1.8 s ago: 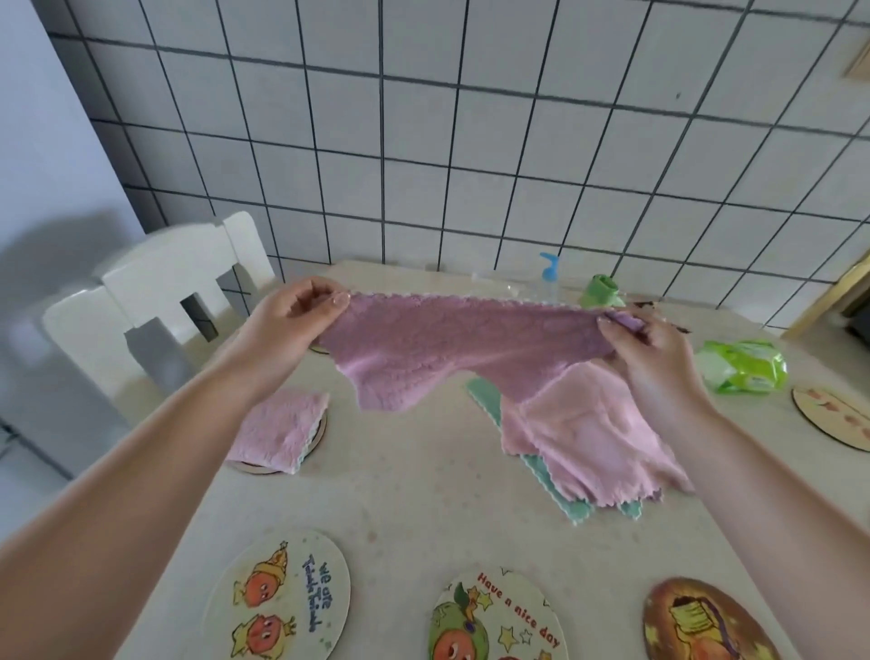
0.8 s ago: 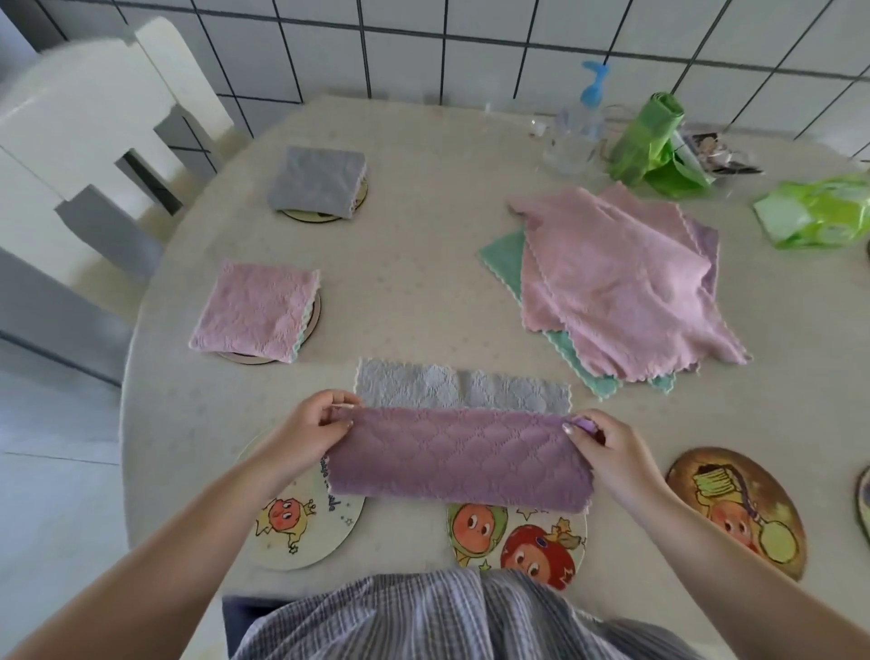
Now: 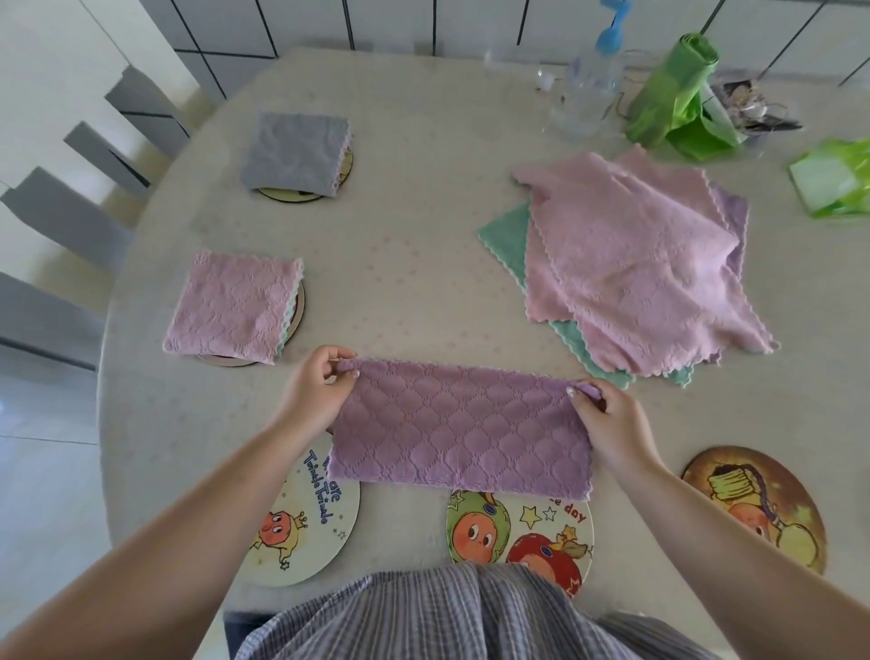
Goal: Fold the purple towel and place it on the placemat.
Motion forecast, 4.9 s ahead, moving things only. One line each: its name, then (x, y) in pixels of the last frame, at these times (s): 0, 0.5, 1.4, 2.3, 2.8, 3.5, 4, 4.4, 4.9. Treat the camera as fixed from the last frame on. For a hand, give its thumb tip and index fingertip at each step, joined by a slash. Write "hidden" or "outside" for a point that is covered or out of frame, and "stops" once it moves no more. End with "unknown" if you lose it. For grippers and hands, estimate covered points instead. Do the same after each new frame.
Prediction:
purple towel with gray back: (462, 427) (461, 426) (463, 419) (452, 421) (451, 423) (462, 428) (458, 432) (456, 432) (454, 459)
left hand: (356, 370)/(356, 357) (356, 355)/(343, 334) (446, 464)/(444, 407) (442, 497)/(462, 488) (445, 486)/(465, 472) (384, 435)/(410, 432) (430, 424)/(416, 367) (425, 466)/(420, 407) (412, 485)/(431, 475)
right hand: (571, 387)/(563, 386) (579, 387)/(580, 370) (478, 469)/(492, 416) (471, 372)/(456, 366) (460, 375)/(457, 358) (498, 394)/(491, 354) (497, 420)/(494, 360) (503, 466)/(507, 406) (518, 498)/(488, 489)

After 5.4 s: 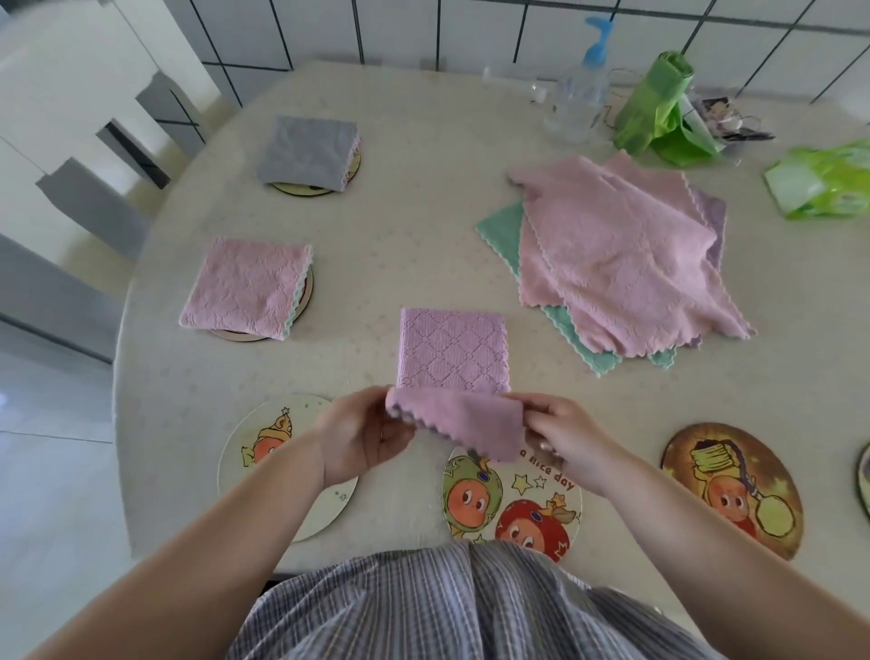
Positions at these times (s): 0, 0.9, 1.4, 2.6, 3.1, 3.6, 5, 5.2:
purple towel with gray back: (454, 385) (457, 364) (457, 364) (453, 362) (431, 369) (285, 459) (309, 459) (280, 467)
left hand: (396, 395)/(420, 402) (419, 367)/(429, 333) (422, 353)/(416, 310) (386, 374)/(388, 341) (381, 354)/(394, 345) (213, 451)/(233, 432) (300, 462)/(288, 427) (357, 429)/(354, 406)
right hand: (521, 419)/(496, 406) (494, 372)/(488, 331) (494, 350)/(504, 309) (510, 378)/(517, 343) (477, 364)/(466, 353) (331, 462)/(319, 451) (366, 483)/(344, 454) (432, 435)/(417, 414)

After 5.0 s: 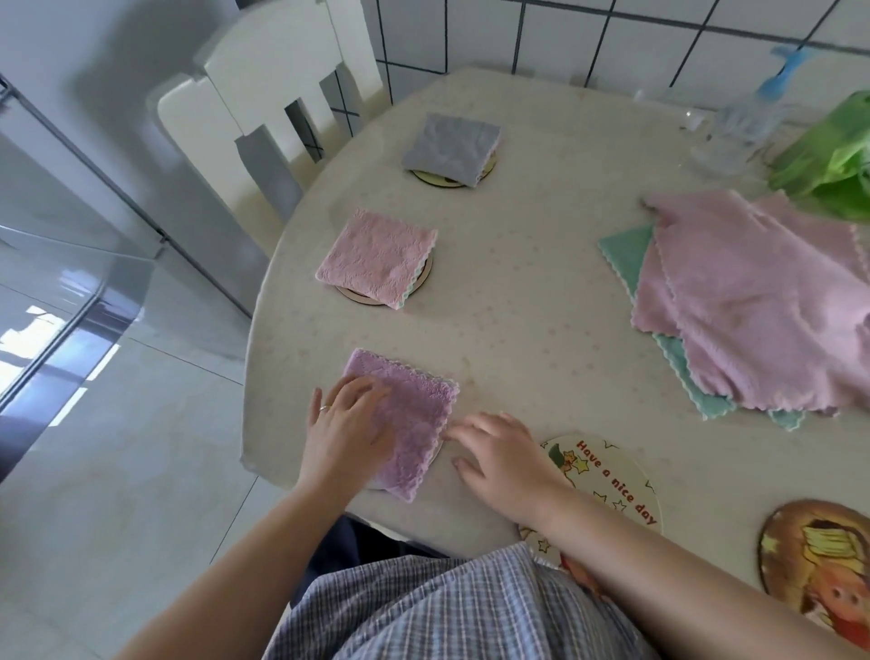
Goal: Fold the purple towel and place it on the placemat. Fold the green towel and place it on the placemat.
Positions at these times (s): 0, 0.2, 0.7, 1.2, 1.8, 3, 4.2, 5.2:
purple towel with gray back: (398, 420) (375, 418) (377, 411) stops
green towel with pink back: (764, 299) (764, 299) (764, 299) (764, 299) (771, 278) (680, 115) (590, 446) (587, 438)
left hand: (394, 418)/(388, 386) (455, 402)/(451, 382) (711, 414)/(706, 377) (765, 422)/(776, 385) (825, 339)/(847, 338) outside (510, 412)/(515, 420) (511, 348)/(521, 348)
right hand: (451, 453)/(435, 422) (524, 427)/(511, 404) (774, 464)/(763, 429) (820, 449)/(789, 409) outside/(869, 363) outside (753, 467)/(762, 499) (744, 409)/(751, 395)

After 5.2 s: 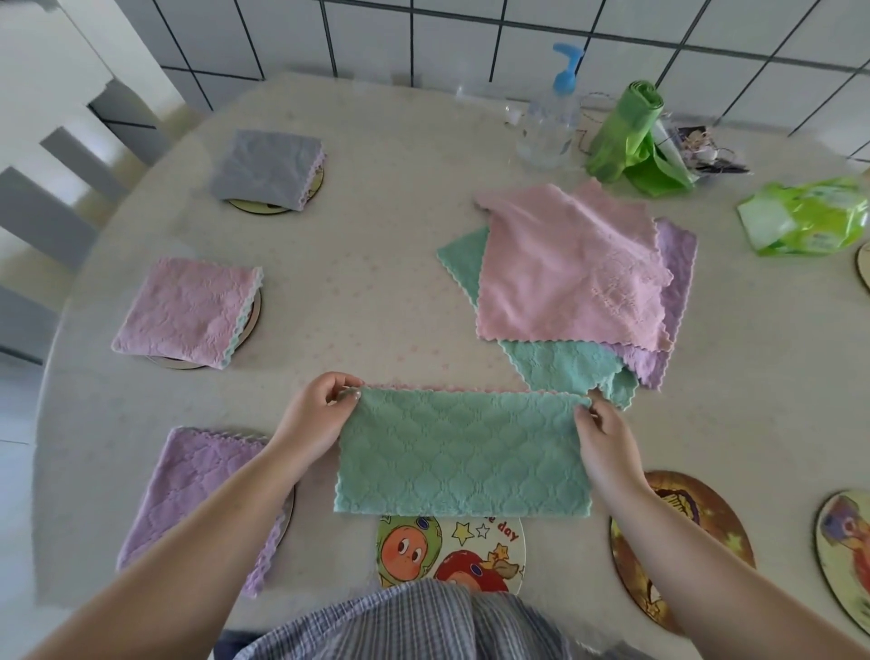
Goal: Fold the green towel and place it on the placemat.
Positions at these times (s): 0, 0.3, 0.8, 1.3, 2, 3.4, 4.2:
green towel with pink back: (462, 452) (462, 451) (462, 448) (459, 447) (452, 443) (444, 443) (444, 453)
left hand: (357, 387)/(366, 386) (359, 386)/(353, 376) (365, 382)/(352, 359) (443, 490)/(440, 436) (466, 511)/(487, 492) (374, 420)/(398, 424) (395, 504)/(403, 465)
right hand: (580, 404)/(589, 385) (579, 402)/(572, 399) (572, 397)/(580, 380) (482, 485)/(492, 438) (478, 423)/(466, 399) (489, 424)/(472, 382) (482, 509)/(515, 437)

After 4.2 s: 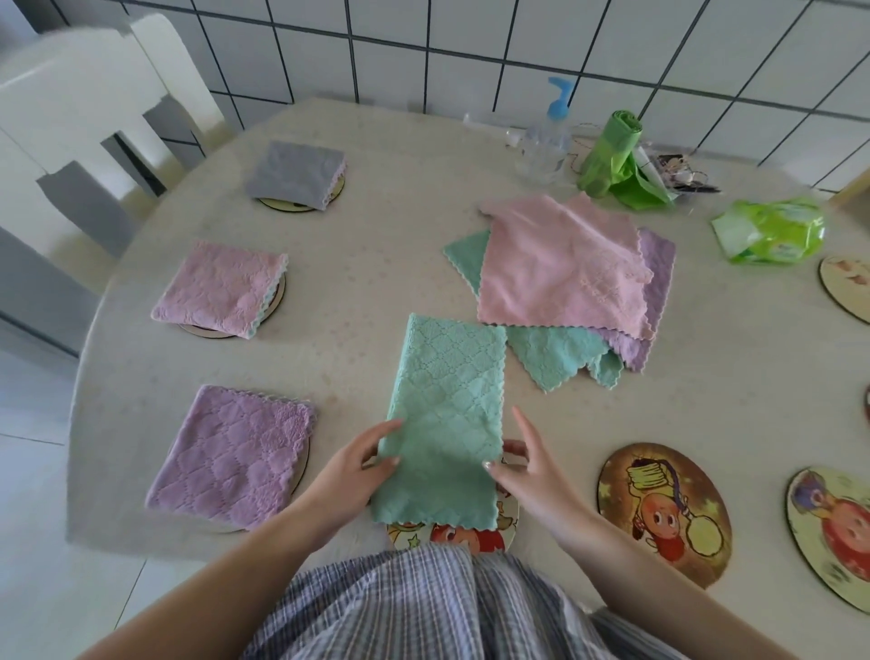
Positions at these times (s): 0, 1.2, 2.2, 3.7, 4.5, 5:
green towel with pink back: (446, 419) (458, 375) (459, 368) (461, 412) (456, 502) (462, 500)
left hand: (402, 454)/(410, 419) (417, 362)/(415, 386) (439, 356)/(435, 332) (410, 396)/(408, 377) (398, 493)/(399, 475) (446, 530)/(456, 482)
right hand: (481, 460)/(511, 402) (503, 368)/(497, 372) (493, 359)/(494, 336) (498, 405)/(498, 406) (501, 498)/(498, 478) (490, 532)/(481, 473)

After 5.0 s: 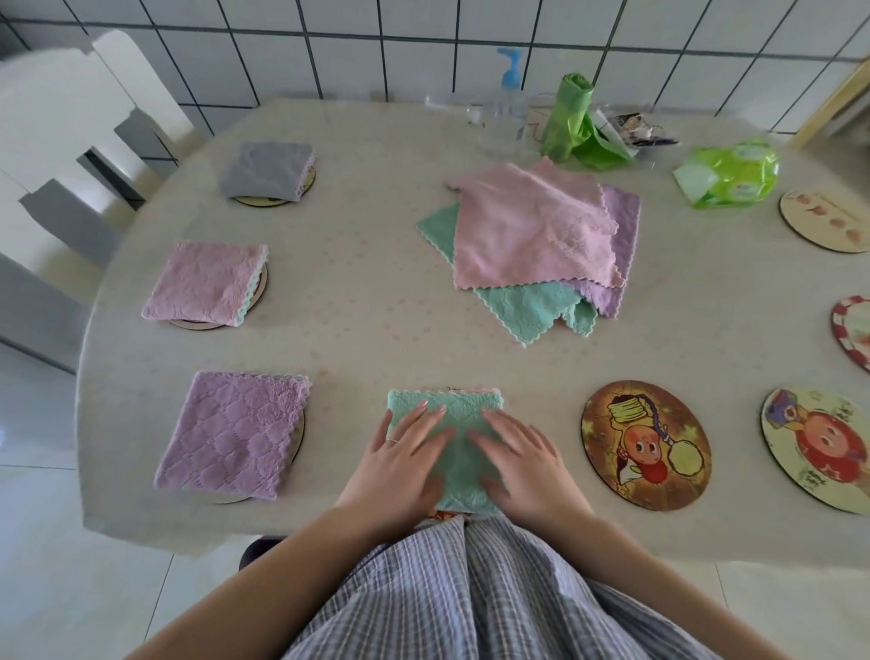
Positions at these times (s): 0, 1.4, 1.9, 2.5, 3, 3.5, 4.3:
green towel with pink back: (533, 229) (533, 229) (533, 227) (575, 208) (647, 229) (762, 145) (802, 402)
left hand: (439, 475)/(446, 433) (554, 321)/(536, 304) (518, 310)/(488, 286) (518, 270)/(513, 253) (589, 232)/(614, 216) (762, 63)/(801, 40) (750, 438)/(747, 432)
right hand: (481, 473)/(468, 422) (622, 315)/(611, 286) (599, 298)/(588, 273) (672, 270)/(671, 229) (784, 262)/(795, 213) outside outside

